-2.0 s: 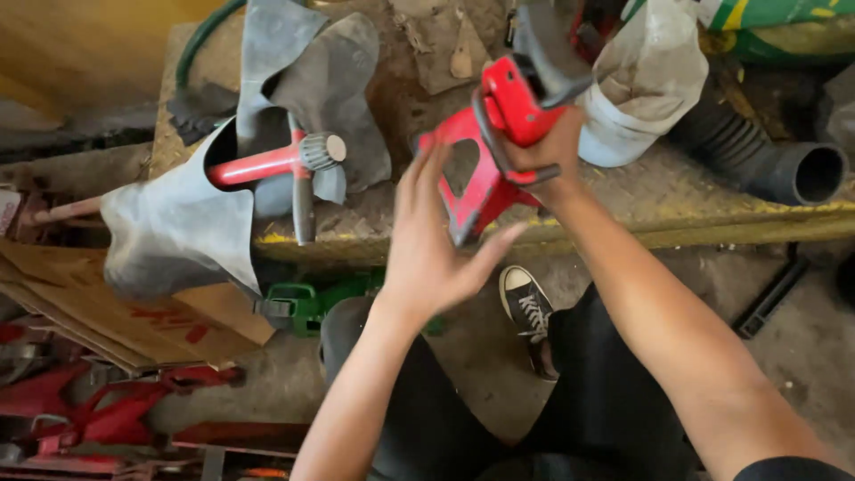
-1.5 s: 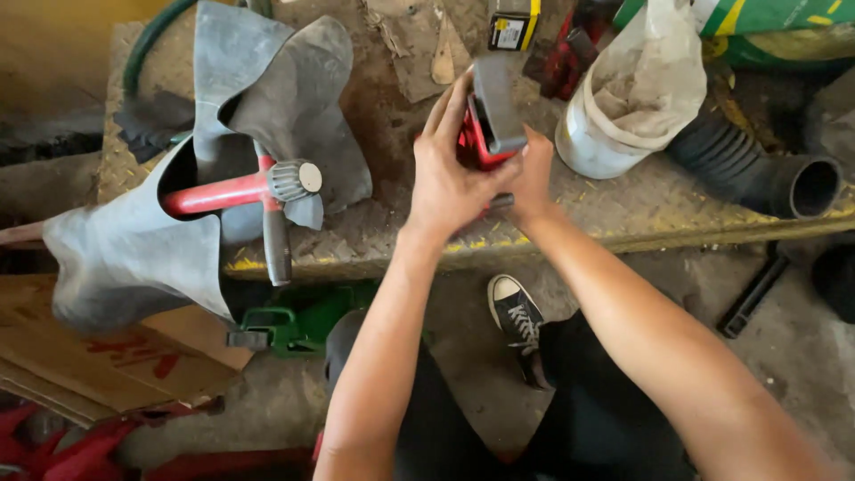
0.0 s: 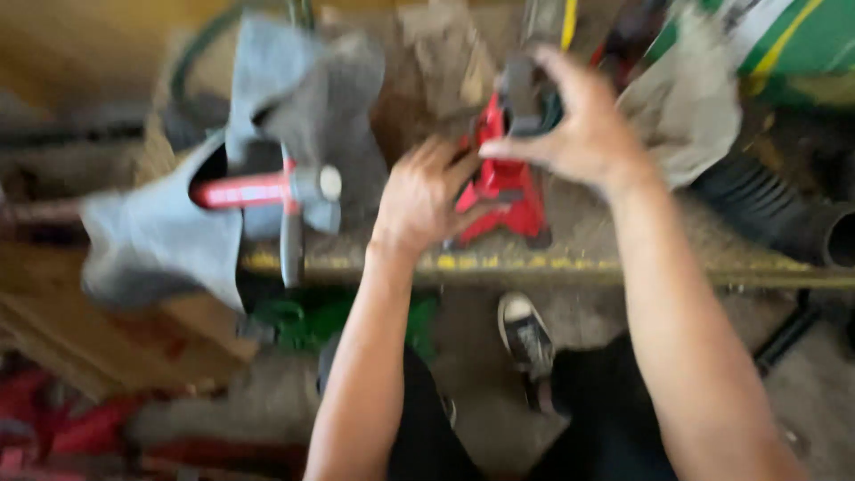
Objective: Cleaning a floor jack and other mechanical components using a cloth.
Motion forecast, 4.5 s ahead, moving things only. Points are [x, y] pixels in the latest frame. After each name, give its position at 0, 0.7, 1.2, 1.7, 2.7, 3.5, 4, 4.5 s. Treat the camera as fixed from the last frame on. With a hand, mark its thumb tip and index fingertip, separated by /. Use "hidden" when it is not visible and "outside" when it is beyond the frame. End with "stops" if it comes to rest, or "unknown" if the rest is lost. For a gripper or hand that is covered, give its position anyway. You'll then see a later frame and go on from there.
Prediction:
red jack stand base: [505, 184] [501, 175] [497, 174] [508, 179] [475, 156] stops
grey toothed ratchet bar: [524, 96] [529, 83] [631, 164] [756, 262] [541, 313] [515, 312] [540, 301] [538, 291]
green cloth: [545, 114] [566, 92] hidden hidden [575, 213] [636, 251] [629, 193] [615, 190]
left hand: [498, 206]/[478, 152] [491, 208]/[480, 154] [501, 212]/[483, 155] [498, 215]/[483, 154] [514, 240]/[569, 341] [518, 222]/[552, 337] [497, 230]/[545, 352] [483, 213]/[567, 323]
right hand: [487, 161]/[509, 74] [490, 130]/[514, 42] unknown

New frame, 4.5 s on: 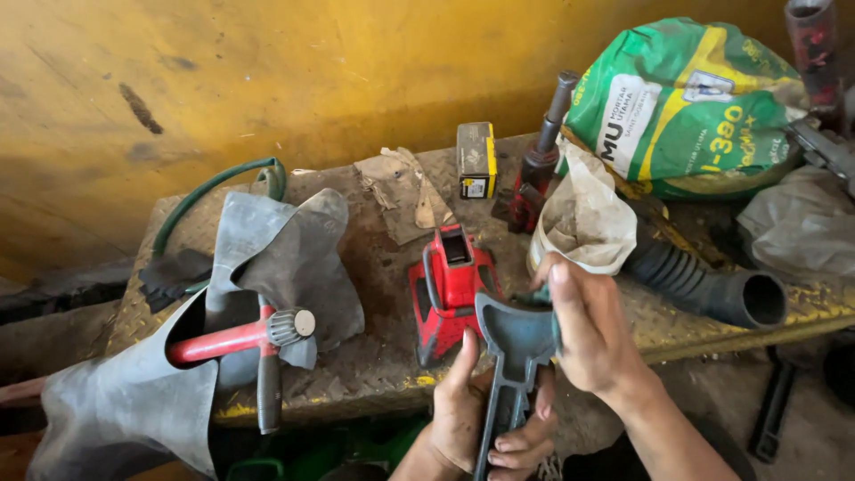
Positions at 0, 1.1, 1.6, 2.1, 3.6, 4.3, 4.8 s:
grey toothed ratchet bar: [510, 387] [463, 389] [469, 387] [472, 369] [327, 353] [361, 336] [365, 342]
green cloth: [548, 297] [475, 308] [506, 274] [505, 312] [438, 396] [404, 377] [420, 396]
left hand: [455, 328]/[540, 412] [430, 322]/[482, 377] [416, 312]/[488, 384] [443, 350]/[459, 313] [251, 345]/[329, 334] [298, 300]/[360, 310] [295, 301]/[357, 312]
right hand: [556, 274]/[540, 297] [482, 328]/[484, 311] [515, 284]/[522, 260] [483, 331]/[482, 314] [457, 419]/[448, 405] [449, 417]/[401, 379] [444, 419]/[412, 384]

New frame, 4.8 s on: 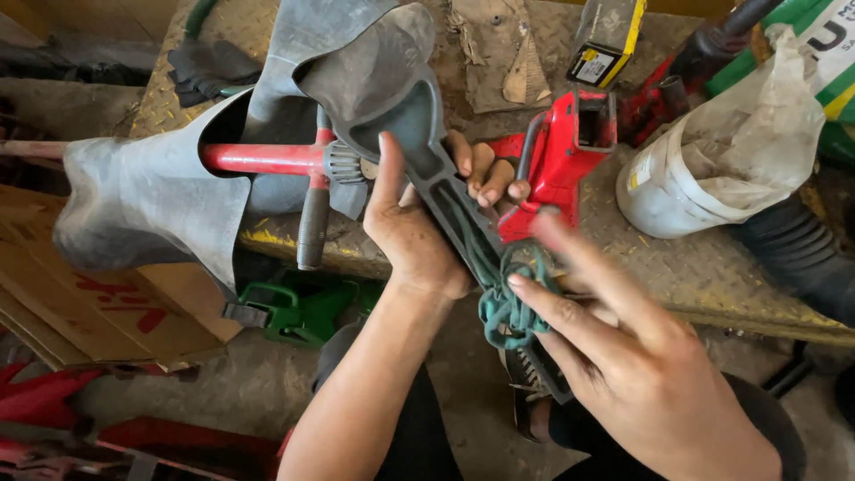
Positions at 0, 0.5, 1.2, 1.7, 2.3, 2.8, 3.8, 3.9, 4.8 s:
grey toothed ratchet bar: [454, 214] [446, 206] [470, 234] [416, 207] [486, 211] [505, 239] [473, 236] [475, 244] [567, 318]
green cloth: [514, 301] [491, 286] [486, 273] [504, 298] [525, 292] [511, 271] [513, 292] [536, 325] [587, 237]
left hand: [377, 133]/[457, 173] [365, 137]/[456, 174] [348, 139]/[479, 166] [278, 130]/[400, 134] [412, 121]/[476, 161] [451, 167]/[491, 187] [406, 149]/[446, 176] [414, 151]/[447, 183] [548, 207]/[594, 222]
right hand: [534, 335]/[513, 284] [521, 318]/[495, 278] [521, 292]/[505, 263] [520, 313]/[506, 281] [520, 302]/[510, 274] [523, 277]/[513, 252] [535, 328]/[516, 299] [540, 329]/[523, 301] [572, 228]/[586, 213]

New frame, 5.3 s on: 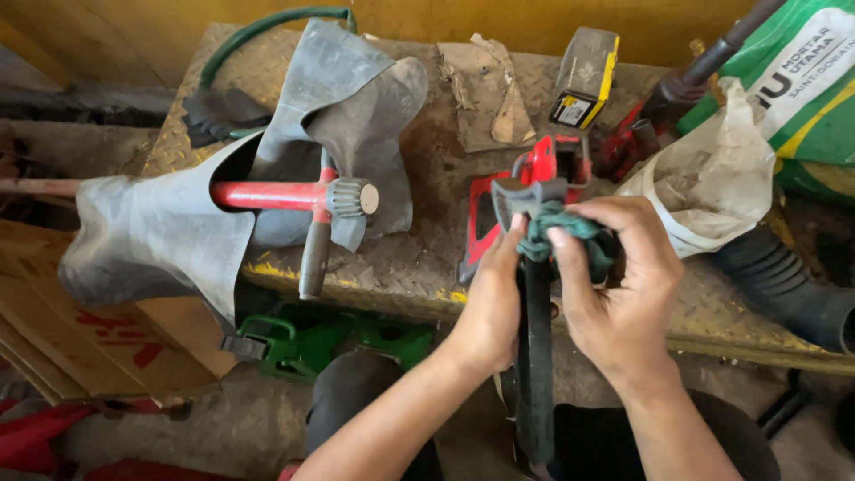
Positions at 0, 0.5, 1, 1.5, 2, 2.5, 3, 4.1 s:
grey toothed ratchet bar: [534, 321] [596, 288] [604, 293] [594, 325] [561, 325] [526, 297] [556, 270] [485, 264]
green cloth: [564, 238] [671, 266] [705, 264] [700, 283] [642, 308] [594, 421] [631, 291] [522, 310]
left hand: [514, 222]/[555, 232] [629, 296]/[596, 238] [603, 328]/[603, 279] [617, 343]/[582, 291] [568, 314]/[538, 279] [543, 289]/[513, 262] [514, 288]/[564, 247] [465, 294]/[527, 278]
right hand: [548, 233]/[570, 216] [666, 244]/[655, 234] [737, 244]/[698, 230] [708, 269]/[719, 248] [613, 330]/[632, 294] outside/[623, 473] [580, 259]/[607, 239] [521, 314]/[521, 300]

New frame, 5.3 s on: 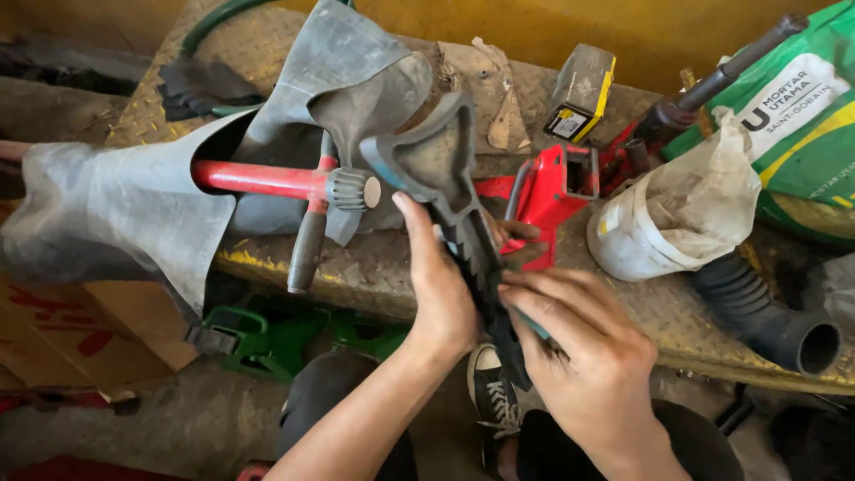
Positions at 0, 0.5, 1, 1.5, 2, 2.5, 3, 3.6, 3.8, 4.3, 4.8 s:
grey toothed ratchet bar: [468, 240] [470, 252] [446, 243] [432, 238] [530, 269] [545, 303] [547, 281] [530, 269] [522, 271] [485, 256] [482, 252]
green cloth: [532, 321] [533, 324] [548, 366] [519, 366] [589, 283] [581, 294] [571, 276] [560, 293] [586, 284] [552, 308] [531, 297]
left hand: [395, 205]/[488, 237] [398, 195]/[488, 229] [357, 175]/[443, 209] [343, 173]/[433, 203] [487, 199]/[548, 209] [522, 256]/[562, 252] [523, 248]/[523, 220] [503, 249]/[491, 213] [489, 241]/[508, 201] [447, 209]/[490, 187] [440, 209]/[481, 207]
right hand: [510, 308]/[508, 286] [530, 319]/[525, 301] [544, 397]/[524, 362] [518, 383]/[503, 355] [578, 294]/[598, 270] [590, 291]/[598, 272] [574, 286]/[578, 257] [544, 298]/[546, 275] [584, 262]/[595, 240] [539, 294]/[535, 270] [527, 295]/[520, 271]

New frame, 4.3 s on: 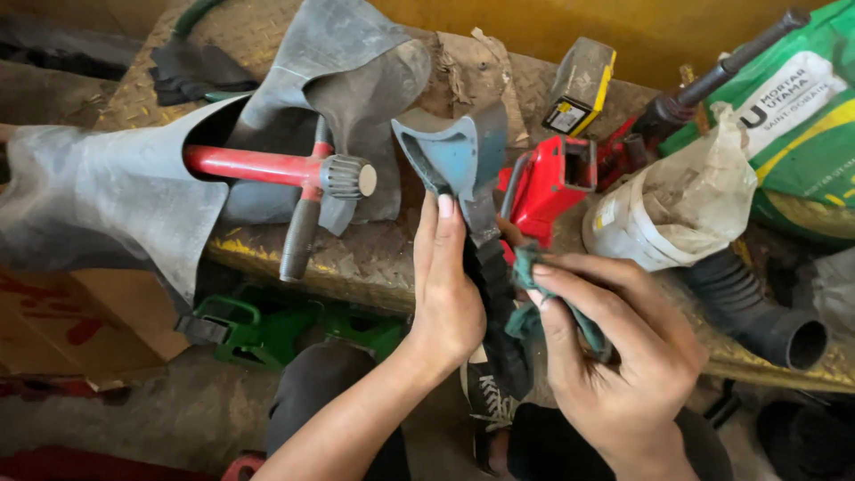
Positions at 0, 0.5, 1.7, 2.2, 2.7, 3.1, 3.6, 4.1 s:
grey toothed ratchet bar: [481, 247] [478, 243] [447, 234] [438, 226] [425, 225] [419, 221] [411, 224] [409, 237]
green cloth: [548, 301] [527, 289] [494, 319] [492, 324] [490, 332] [489, 340] [501, 354] [588, 389]
left hand: [443, 198]/[487, 178] [435, 198]/[478, 198] [391, 187]/[443, 195] [380, 185]/[435, 194] [358, 175]/[419, 193] [352, 174]/[415, 189] [342, 167]/[394, 185] [315, 159]/[372, 164]
right hand: [535, 286]/[532, 261] [523, 287]/[517, 262] [507, 323]/[482, 296] [497, 318]/[474, 288] [498, 328]/[479, 302] [497, 344]/[474, 314] [519, 363]/[488, 328] [566, 382]/[548, 355]

